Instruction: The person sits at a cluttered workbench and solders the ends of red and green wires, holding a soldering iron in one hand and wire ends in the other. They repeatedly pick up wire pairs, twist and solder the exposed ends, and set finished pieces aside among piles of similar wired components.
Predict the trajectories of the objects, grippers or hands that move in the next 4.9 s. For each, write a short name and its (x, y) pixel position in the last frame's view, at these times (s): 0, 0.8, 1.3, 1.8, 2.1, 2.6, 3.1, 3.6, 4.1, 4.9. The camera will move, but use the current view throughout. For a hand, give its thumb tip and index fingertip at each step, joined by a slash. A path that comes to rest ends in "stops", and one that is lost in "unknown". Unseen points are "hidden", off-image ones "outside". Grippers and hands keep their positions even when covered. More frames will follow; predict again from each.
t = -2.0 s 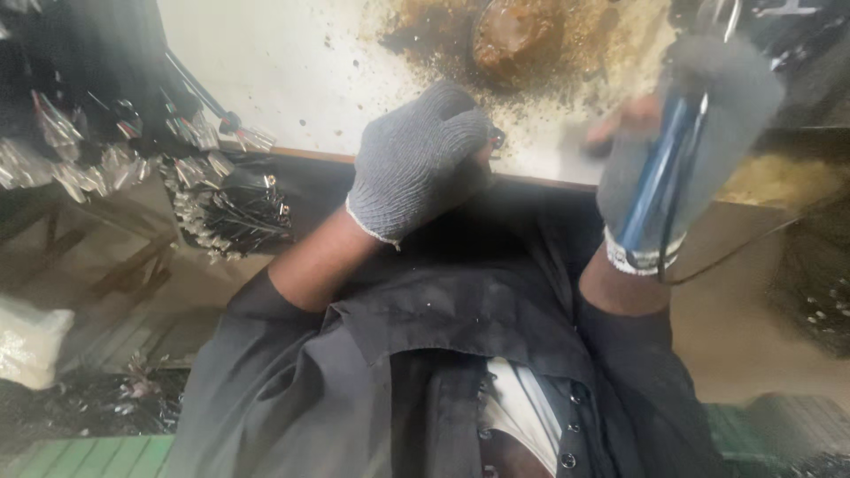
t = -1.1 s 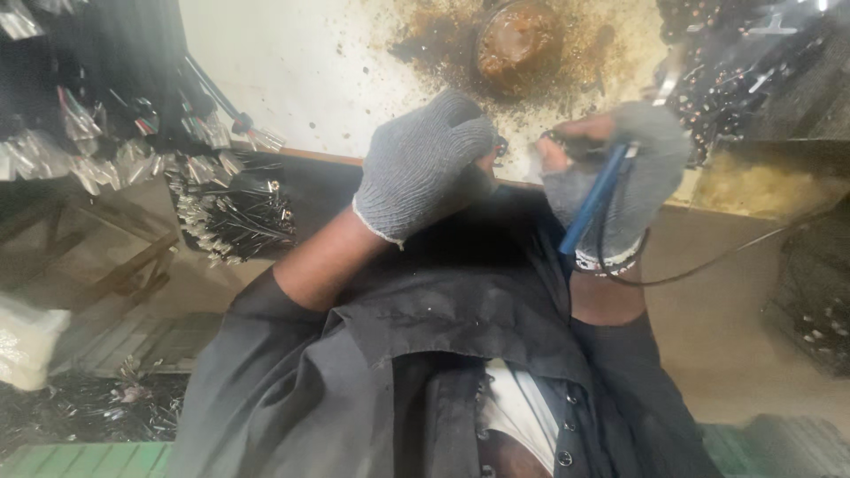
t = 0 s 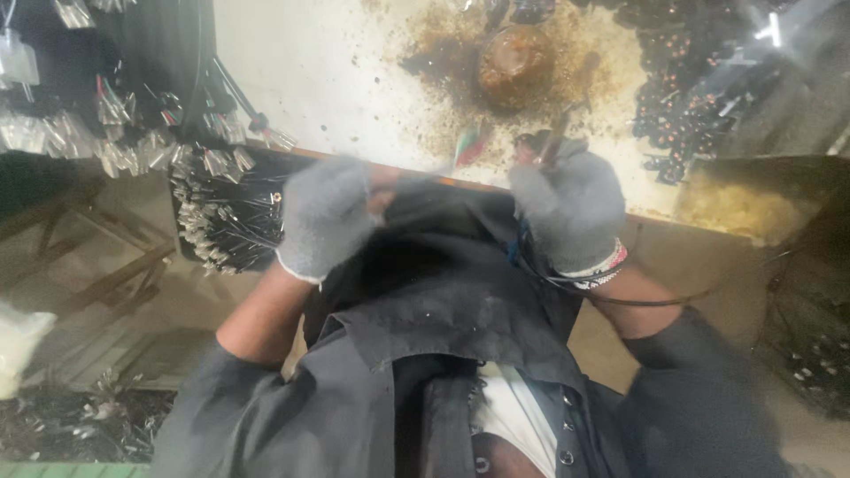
blue-handled soldering iron: (545, 166) (554, 177) (554, 168) (549, 168) (634, 204) (607, 205) (596, 218) (578, 240) (587, 191) (582, 183)
black cable with red and green wires: hidden hidden hidden (360, 98) (460, 209) (487, 198) (478, 195) (462, 189) (463, 182) (465, 175)
small round black switch part: hidden (516, 139) (514, 140) (501, 147) stops
left hand: (392, 179)/(394, 169) outside (257, 2)/outside (329, 133)/(330, 110) (429, 229)/(441, 207) (493, 209)/(480, 195) (472, 201)/(476, 189) (474, 197)/(474, 160) (479, 197)/(471, 180) (488, 187)/(475, 170)
right hand: (514, 171)/(509, 169) (514, 169)/(520, 160) (502, 156)/(520, 147) (511, 148)/(529, 149) (536, 200)/(552, 194) (506, 204)/(518, 195) (502, 203)/(520, 202) (499, 207)/(513, 207) (496, 200)/(512, 194) (497, 188)/(509, 179)

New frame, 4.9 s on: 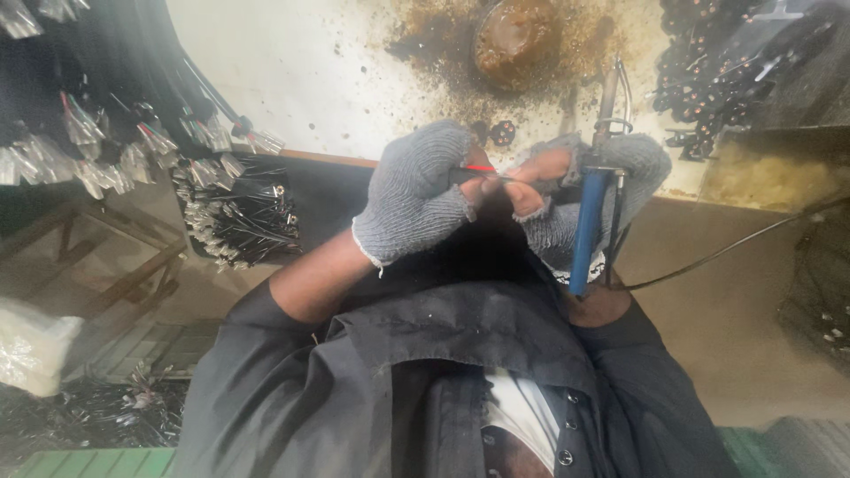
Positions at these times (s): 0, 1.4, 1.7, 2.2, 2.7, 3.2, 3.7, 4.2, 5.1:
blue-handled soldering iron: (596, 175) (557, 161) (577, 194) (554, 216) (539, 223) (551, 219) (540, 220) (545, 218) (575, 142)
black cable with red and green wires: (465, 173) (443, 153) (478, 150) (488, 149) stops
left hand: (491, 183)/(476, 165) (460, 157)/(448, 154) (481, 159)/(471, 142) (472, 160)/(475, 135) (482, 156)/(471, 142) (481, 149)/(472, 143) (488, 157)/(476, 140) (482, 152)/(471, 144) (492, 150)/(475, 140)
right hand: (501, 186)/(514, 174) (484, 165)/(520, 131) (538, 209)/(561, 184) (523, 213)/(533, 190) (521, 208)/(525, 191) (526, 214)/(532, 196) (520, 212)/(531, 192) (523, 209)/(540, 189) (512, 142)/(517, 134)

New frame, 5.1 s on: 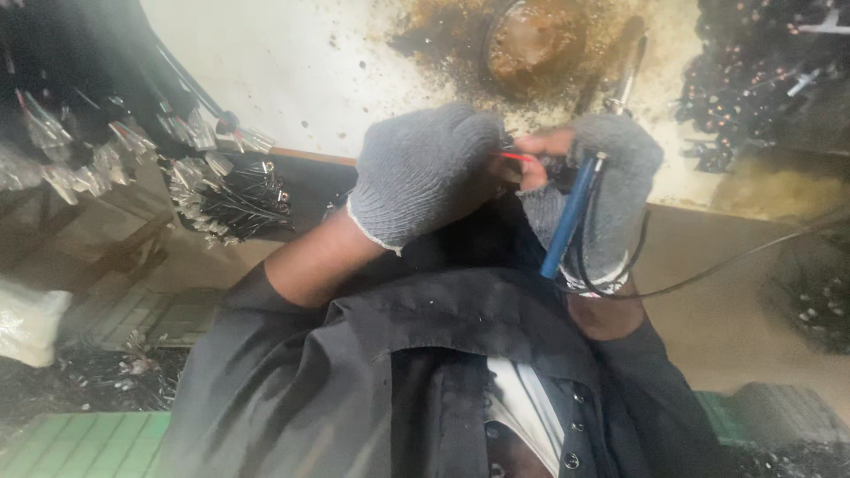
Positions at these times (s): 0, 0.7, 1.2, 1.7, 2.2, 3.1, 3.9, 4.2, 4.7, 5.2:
blue-handled soldering iron: (592, 162) (611, 196) (621, 194) (632, 200) (615, 199) (607, 200) (653, 158) (665, 174) (632, 220) (566, 189)
black cable with red and green wires: (502, 157) (502, 173) (515, 185) (510, 195) (503, 197) (495, 209) (443, 33) (453, 98) (504, 223) (491, 169)
small round black switch part: (509, 142) (539, 149) (489, 137) (524, 131) (514, 125) (494, 122) hidden hidden (534, 185) (505, 150)
left hand: (501, 159)/(483, 149) (499, 192)/(498, 165) (496, 209)/(505, 182) (501, 203)/(508, 185) (496, 198)/(495, 182) (499, 210)/(482, 199) (480, 49)/(462, 38) (478, 107)/(464, 107) (509, 250)/(495, 233) (489, 163)/(467, 156)
right hand: (525, 157)/(530, 148) (519, 196)/(530, 183) (533, 194)/(547, 185) (534, 199)/(549, 186) (530, 202)/(549, 191) (518, 206)/(541, 195) (556, 156)/(570, 151) (564, 158)/(589, 151) (540, 194)/(559, 183) (539, 167)/(527, 142)

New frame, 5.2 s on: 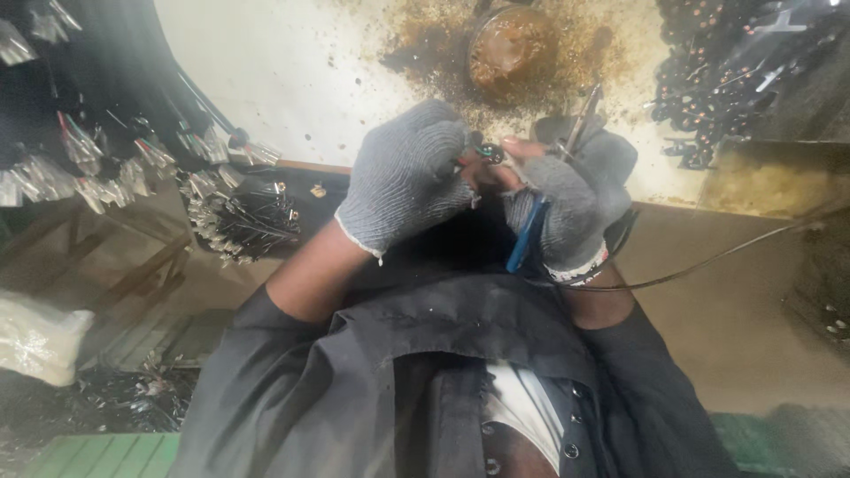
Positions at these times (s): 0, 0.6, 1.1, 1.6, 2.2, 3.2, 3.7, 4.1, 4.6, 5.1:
blue-handled soldering iron: (549, 186) (551, 177) (552, 199) (542, 228) (532, 230) (537, 234) (550, 243) (552, 245) (545, 247) (571, 180)
left hand: (476, 166)/(455, 158) (488, 172)/(471, 158) (480, 154)/(471, 147) (476, 156)/(473, 144) (479, 170)/(474, 144) (480, 155)/(475, 148) stops
right hand: (522, 166)/(511, 144) (495, 163)/(510, 142) (501, 193)/(521, 154) (512, 219)/(522, 201) (507, 224)/(514, 207) (506, 231)/(515, 214) (524, 243)/(532, 218) (527, 240)/(533, 217) (530, 244)/(544, 212) (533, 192)/(535, 172)

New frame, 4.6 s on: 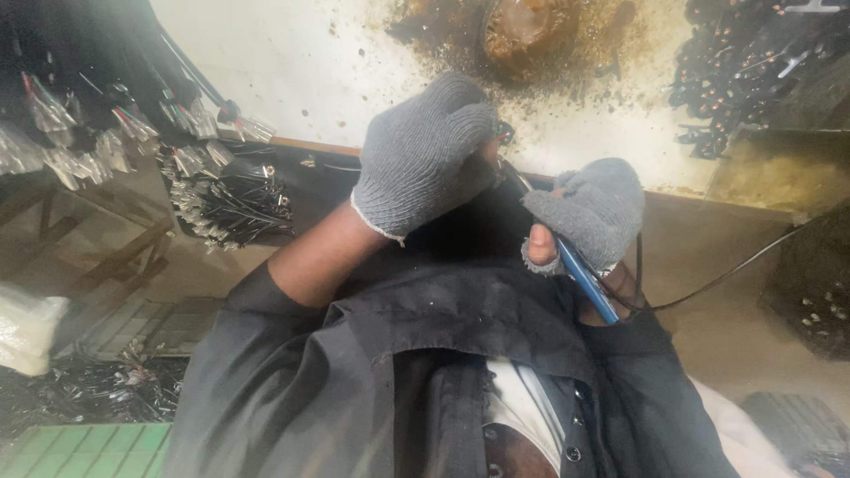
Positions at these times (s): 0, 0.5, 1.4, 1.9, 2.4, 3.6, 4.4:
blue-handled soldering iron: (554, 236) (591, 164) (662, 167) (815, 141) (782, 115) (576, 196) (569, 149)
black cable with red and green wires: (494, 149) (492, 148) (448, 151) hidden hidden hidden hidden
small round black switch part: (505, 133) (504, 132) (548, 102) hidden hidden hidden hidden
small round black switch part: hidden hidden hidden hidden hidden (484, 122) (501, 130)
left hand: (493, 134)/(488, 128) (494, 133)/(486, 131) (411, 172)/(425, 151) (510, 214)/(526, 182) (496, 187)/(507, 153) (466, 139)/(453, 137) (183, 30)/(169, 17)
right hand: (539, 232)/(554, 200) (552, 176)/(551, 156) (570, 150)/(572, 131) (708, 80)/(806, 77) (665, 81)/(712, 75) (516, 173)/(510, 160) (500, 138)/(530, 137)

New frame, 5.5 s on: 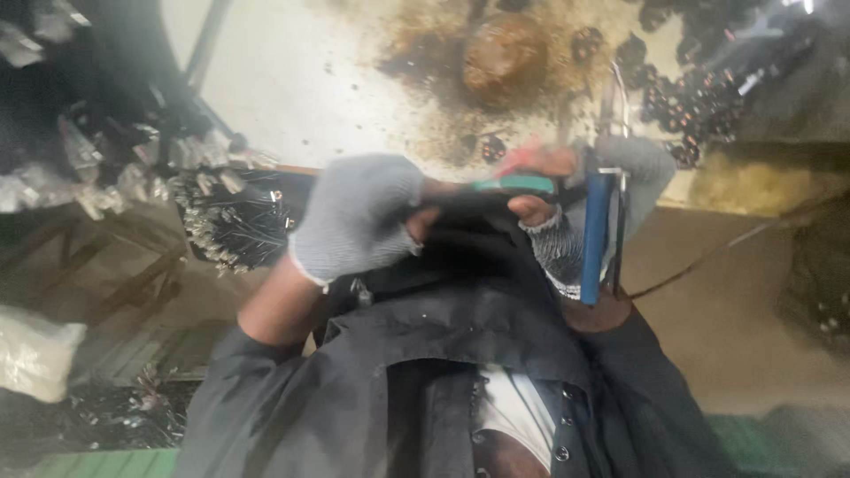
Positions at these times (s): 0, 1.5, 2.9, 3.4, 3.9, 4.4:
blue-handled soldering iron: (600, 179) (581, 184) (555, 169) (544, 181) (549, 213) (543, 225)
black cable with red and green wires: (445, 199) (455, 171) (411, 52) (424, 149) (464, 155) (470, 155)
left hand: (422, 211)/(431, 188) (458, 193)/(451, 181) (453, 59)/(434, 44) (452, 149)/(429, 145) (476, 156)/(461, 150) (465, 161)/(464, 147)
right hand: (514, 188)/(535, 170) (498, 186)/(514, 179) (493, 158)/(520, 145) (474, 173)/(505, 143) (519, 234)/(540, 193) (520, 218)/(530, 199)

